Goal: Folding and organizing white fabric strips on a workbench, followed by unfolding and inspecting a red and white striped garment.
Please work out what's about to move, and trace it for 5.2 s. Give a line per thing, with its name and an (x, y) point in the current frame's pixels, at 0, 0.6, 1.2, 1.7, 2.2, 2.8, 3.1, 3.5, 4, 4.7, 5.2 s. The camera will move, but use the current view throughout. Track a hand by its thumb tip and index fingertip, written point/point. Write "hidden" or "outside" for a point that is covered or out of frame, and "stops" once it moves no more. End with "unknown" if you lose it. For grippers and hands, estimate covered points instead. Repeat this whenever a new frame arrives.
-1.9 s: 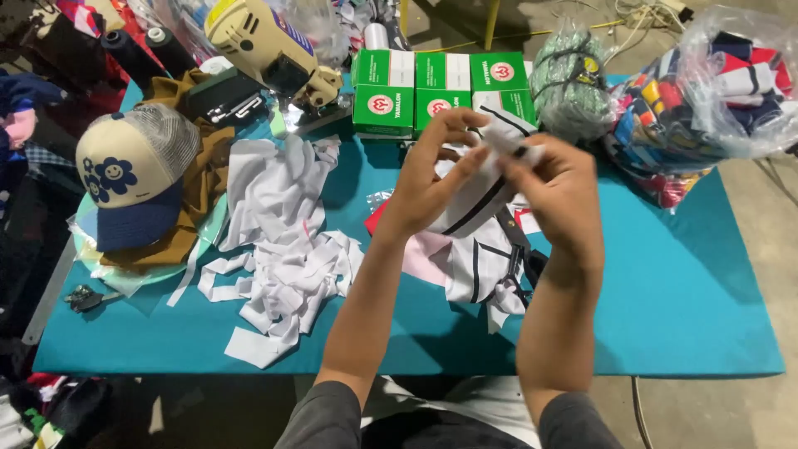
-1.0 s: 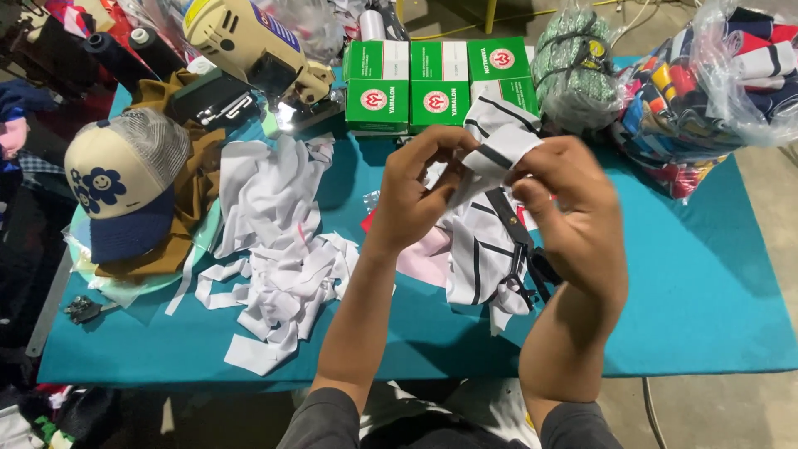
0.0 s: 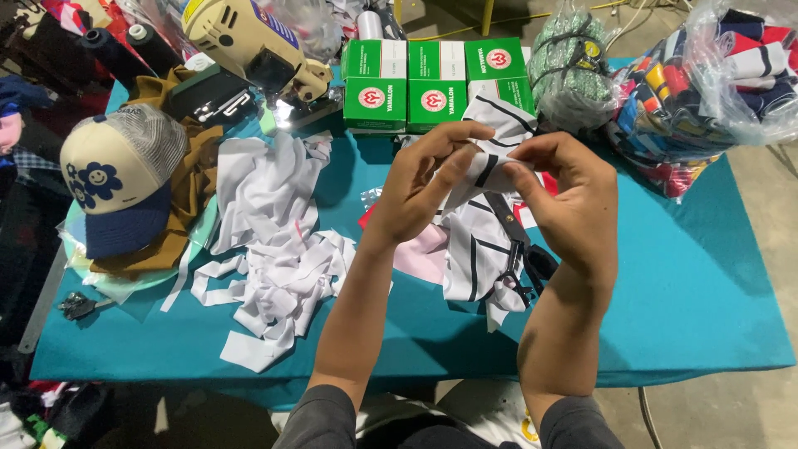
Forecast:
white fabric strip with black stripe: (484, 172) (496, 169) (492, 165) (489, 158) (490, 158) (479, 176) (487, 160) (493, 157) (492, 159) (479, 166) (479, 150)
left hand: (467, 153)/(493, 131) (484, 170)/(486, 156) (479, 171)/(483, 152) (474, 164)/(482, 145) (478, 162)/(486, 138) (467, 172)/(495, 166) (486, 165)/(491, 144) (483, 159)/(488, 146) (477, 167)/(487, 145) (451, 170)/(480, 142) (473, 156)/(473, 142)
right hand: (511, 166)/(513, 153) (509, 174)/(510, 163) (508, 179)/(504, 154) (508, 158)/(506, 149) (502, 152)/(501, 143) (499, 168)/(494, 159) (499, 163)/(503, 131) (501, 155)/(501, 144) (505, 162)/(503, 147) (506, 162)/(501, 150) (464, 178)/(466, 146)

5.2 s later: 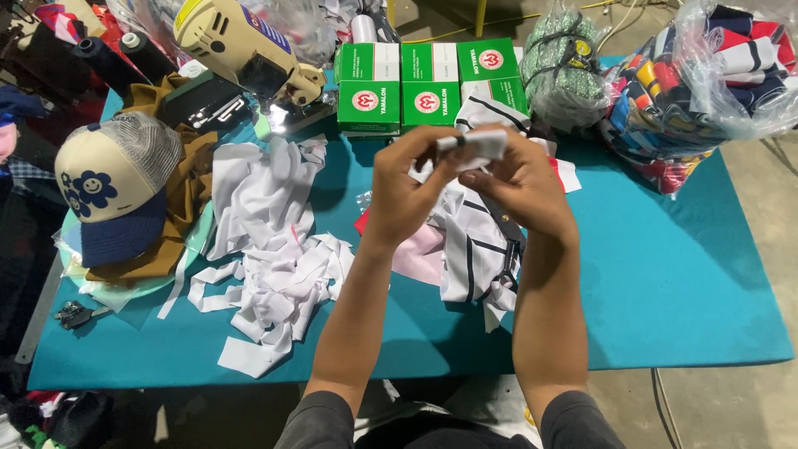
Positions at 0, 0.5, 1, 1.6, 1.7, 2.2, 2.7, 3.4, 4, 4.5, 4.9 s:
white fabric strip with black stripe: (471, 150) (388, 150) (389, 138) (423, 143) (457, 159) (475, 167) (476, 171) (476, 169) (471, 168) (475, 182) (469, 186)
left hand: (465, 155)/(465, 142) (330, 108)/(326, 99) (205, 135)/(191, 137) (413, 136)/(413, 114) (451, 156)/(455, 134) (475, 154)/(479, 152) (476, 159)/(477, 150) (468, 159)/(472, 149) (461, 159)/(467, 148) (456, 176)/(474, 162) (471, 179)/(476, 161)
right hand: (456, 178)/(459, 145) (439, 218)/(433, 220) (554, 149)/(571, 141) (540, 135)/(551, 124) (526, 155)/(531, 115) (497, 160)/(496, 154) (497, 156)/(490, 154) (495, 163)/(490, 151) (493, 159)/(483, 138) (511, 163)/(496, 156) (491, 168)/(493, 153)

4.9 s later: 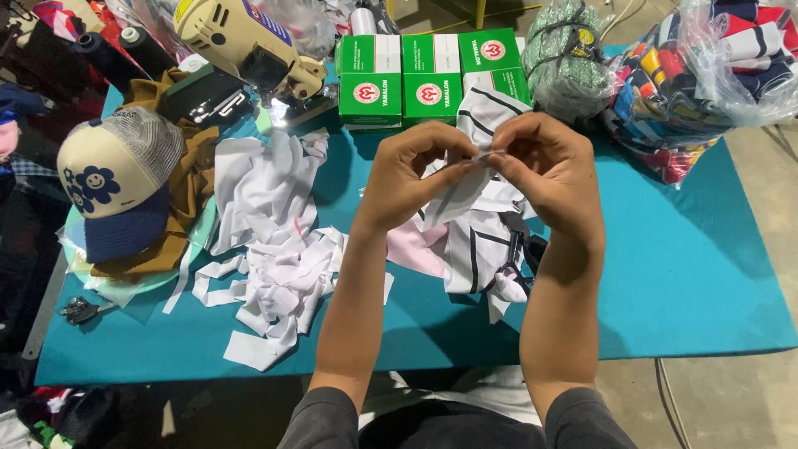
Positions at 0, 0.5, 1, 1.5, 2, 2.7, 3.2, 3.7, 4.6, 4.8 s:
white fabric strip with black stripe: (471, 175) (479, 158) (477, 159) (477, 159) (480, 179) (482, 163) (487, 161) (484, 171) (477, 159) (480, 153)
left hand: (473, 168)/(478, 149) (476, 156)/(475, 128) (468, 145)/(475, 142) (470, 149)/(475, 140) (477, 171)/(486, 155) (472, 152)/(479, 141) (473, 153)/(484, 141) (465, 168)/(480, 159) (474, 153)/(474, 140) (468, 148)/(477, 134)
right hand: (493, 156)/(494, 142) (492, 146)/(492, 137) (488, 147)/(484, 155) (486, 152)/(488, 136) (499, 168)/(494, 153) (496, 157)/(497, 135) (506, 153)/(503, 140) (499, 160)/(497, 147) (495, 151)/(493, 143) (497, 146)/(496, 136)

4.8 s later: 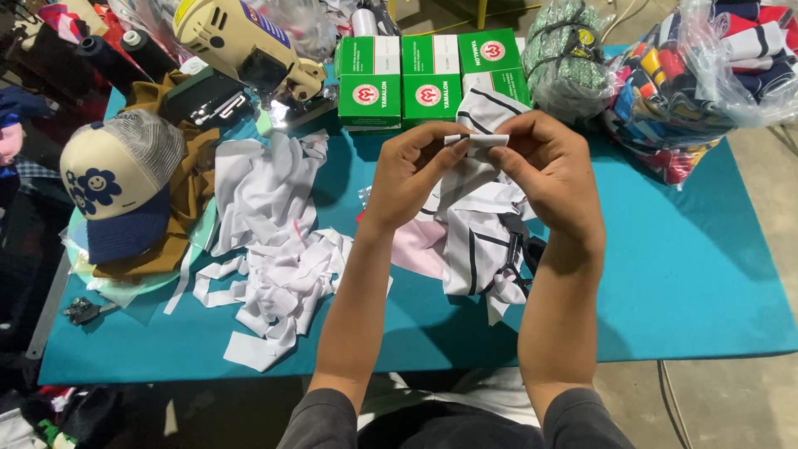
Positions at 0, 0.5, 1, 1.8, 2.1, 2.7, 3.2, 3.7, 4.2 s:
white fabric strip with black stripe: (475, 155) (480, 172) (472, 174) (449, 149) (369, 147) (362, 159) (400, 151) (421, 159) (477, 165)
left hand: (462, 149)/(472, 135) (464, 173)/(479, 161) (448, 182)/(480, 151) (424, 128)/(426, 111) (308, 99)/(305, 92) (227, 117)/(231, 117) (165, 154)/(151, 163) (409, 136)/(414, 115) (471, 157)/(479, 143)
right hand: (492, 148)/(491, 137) (521, 148)/(501, 145) (488, 167)/(490, 155) (443, 186)/(437, 178) (404, 211)/(399, 211) (469, 195)/(459, 206) (617, 118)/(630, 123) (527, 132)/(531, 114) (489, 163)/(491, 137)

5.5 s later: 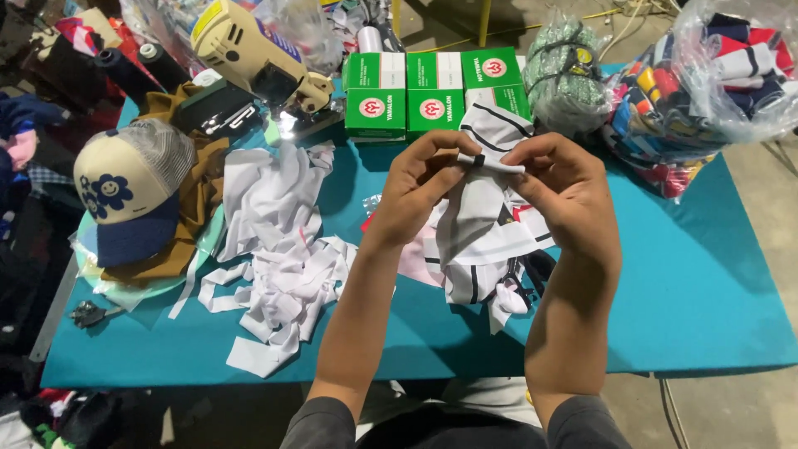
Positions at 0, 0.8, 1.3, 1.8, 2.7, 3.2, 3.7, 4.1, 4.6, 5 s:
white fabric strip with black stripe: (484, 178) (476, 170) (477, 173) (482, 173) (476, 170) (521, 141) (560, 136) (580, 155) (485, 172) (479, 166)
left hand: (460, 161)/(477, 142) (467, 165)/(473, 130) (478, 165)/(485, 150) (466, 172)/(476, 152) (464, 173)/(471, 156) (509, 201)/(505, 180) (374, 159)/(375, 110) (366, 129)/(338, 107) (475, 183)/(477, 146) (464, 163)/(475, 140)
right hand: (508, 173)/(508, 159) (496, 161)/(489, 146) (504, 151)/(495, 112) (501, 165)/(491, 151) (496, 162)/(495, 128) (560, 122)/(555, 117) (706, 119)/(706, 116) (712, 132)/(731, 120) (495, 164)/(493, 151) (488, 161)/(487, 148)

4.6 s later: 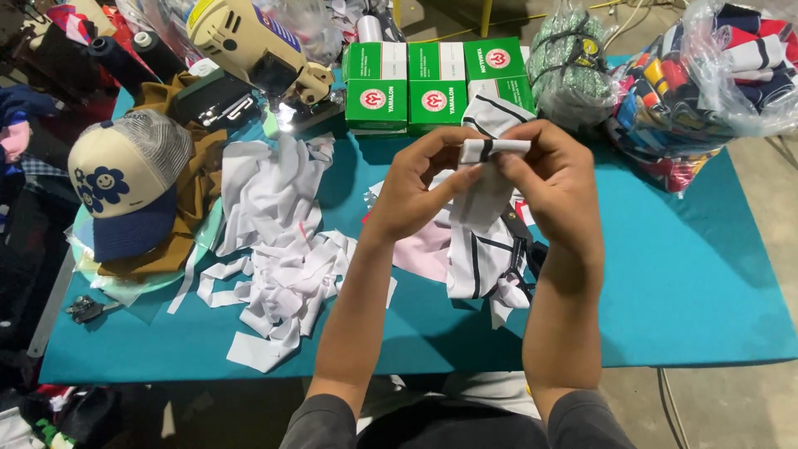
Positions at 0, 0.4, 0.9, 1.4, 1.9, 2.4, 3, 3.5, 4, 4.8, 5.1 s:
left hand: (480, 174)/(483, 136) (469, 154)/(481, 130) (455, 153)/(477, 153) (478, 165)/(484, 144) (474, 166)/(481, 149) (464, 176)/(476, 165) (474, 193)/(489, 147) (476, 167)/(484, 153) (475, 168)/(482, 146) (481, 184)/(482, 125) (470, 158)/(475, 137)
right hand: (500, 155)/(498, 141) (493, 151)/(493, 138) (520, 163)/(498, 153) (500, 160)/(493, 127) (501, 170)/(494, 150) (506, 168)/(499, 156) (503, 174)/(507, 152) (498, 166)/(501, 142) (504, 157)/(500, 141) (503, 165)/(510, 143) (497, 157)/(498, 133)

